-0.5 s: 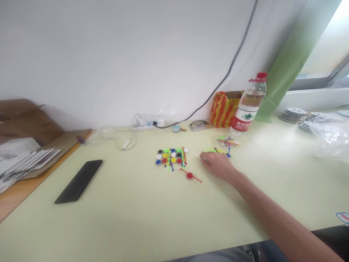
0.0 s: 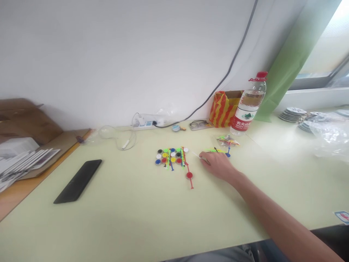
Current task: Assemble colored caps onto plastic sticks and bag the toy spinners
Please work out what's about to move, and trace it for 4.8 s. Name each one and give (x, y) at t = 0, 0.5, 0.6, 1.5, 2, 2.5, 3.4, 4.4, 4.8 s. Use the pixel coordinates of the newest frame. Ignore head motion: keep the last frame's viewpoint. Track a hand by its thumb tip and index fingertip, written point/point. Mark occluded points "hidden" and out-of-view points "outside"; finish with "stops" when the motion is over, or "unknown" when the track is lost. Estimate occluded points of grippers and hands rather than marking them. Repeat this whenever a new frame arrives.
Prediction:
red spinner stick with cap: (189, 175) (189, 175) (189, 175) (188, 175) (211, 155) hidden hidden hidden hidden
right hand: (205, 159)/(203, 161) (205, 160)/(202, 160) (205, 160)/(202, 160) (191, 176)/(188, 176) (213, 157)/(213, 160) (205, 161)/(202, 163) (203, 160)/(195, 160) (199, 162)/(192, 159) (199, 161)/(195, 159)

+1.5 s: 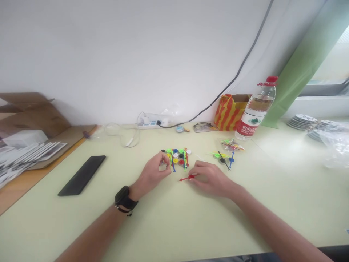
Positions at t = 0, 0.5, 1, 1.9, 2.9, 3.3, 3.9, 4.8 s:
red spinner stick with cap: (191, 177) (214, 159) hidden hidden hidden hidden hidden (218, 162)
white round cap: (189, 151) (189, 151) (189, 151) (189, 151) (189, 151) (189, 151) (193, 180) (183, 176)
white plastic stick: (203, 159) (203, 159) (203, 159) hidden hidden hidden (197, 176) (182, 179)
left hand: (168, 167)/(166, 164) (172, 178)/(171, 173) (179, 172)/(168, 168) (174, 177)/(172, 172) (171, 183)/(175, 181) (176, 184)/(177, 182) (181, 184)/(183, 185) (189, 183)/(188, 174)
right hand: (193, 178)/(190, 178) (216, 161)/(216, 163) (208, 164)/(204, 166) (206, 162)/(198, 163) (202, 164)/(195, 161) (202, 163)/(198, 162) (199, 168)/(210, 174) (191, 175)/(189, 177)

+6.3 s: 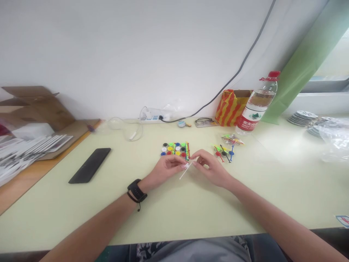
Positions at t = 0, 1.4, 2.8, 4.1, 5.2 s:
white round cap: (187, 166) (187, 163) (187, 164) (190, 166) (209, 151)
white plastic stick: (187, 169) (186, 165) (187, 166) (190, 168) (209, 150)
left hand: (187, 167)/(188, 164) (187, 166)/(187, 162) (187, 165)/(186, 162) (189, 170)/(189, 164) (178, 155)/(178, 160)
right hand: (195, 163)/(192, 160) (189, 169)/(189, 165) (189, 169)/(190, 166) (191, 167)/(193, 171) (211, 152)/(213, 151)

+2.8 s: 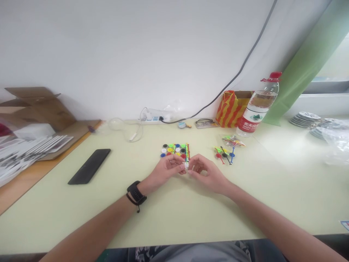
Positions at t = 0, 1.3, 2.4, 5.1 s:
white round cap: (187, 165) (190, 168) (209, 153) (182, 185)
white plastic stick: (187, 167) (190, 170) (209, 152) (183, 182)
left hand: (187, 166)/(185, 164) (189, 172)/(189, 166) (178, 156)/(178, 161) unknown
right hand: (189, 171)/(190, 168) (190, 169)/(192, 173) (211, 154)/(213, 152) (191, 133)/(188, 128)

